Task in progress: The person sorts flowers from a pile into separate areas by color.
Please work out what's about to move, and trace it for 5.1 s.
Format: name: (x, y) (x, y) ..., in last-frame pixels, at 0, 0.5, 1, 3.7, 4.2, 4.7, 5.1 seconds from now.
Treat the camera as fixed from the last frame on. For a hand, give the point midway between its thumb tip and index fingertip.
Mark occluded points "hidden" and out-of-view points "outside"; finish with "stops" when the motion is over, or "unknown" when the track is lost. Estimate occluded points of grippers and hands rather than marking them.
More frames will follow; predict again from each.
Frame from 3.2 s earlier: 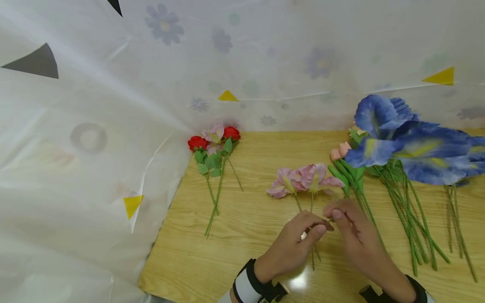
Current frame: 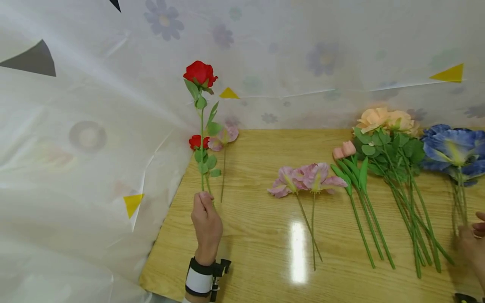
long-stemmed red rose: hidden (226, 87) (311, 84) (482, 172) stops
pink iris flower: (225, 141) (225, 141) (225, 141) (214, 129) (211, 113) (249, 98) (326, 109)

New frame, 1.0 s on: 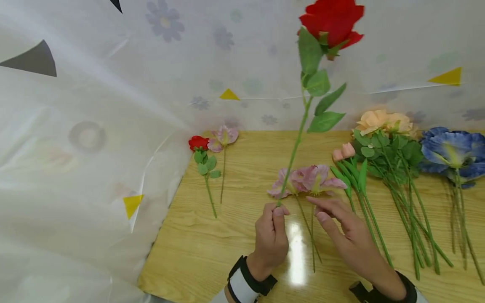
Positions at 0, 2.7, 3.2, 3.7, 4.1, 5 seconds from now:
long-stemmed red rose: (313, 87) (482, 175) stops
pink iris flower: (225, 142) (214, 130) (211, 114) (249, 100) (326, 111) (315, 126)
left hand: (285, 211) (231, 204) (240, 199) (275, 208) (314, 226) (260, 209)

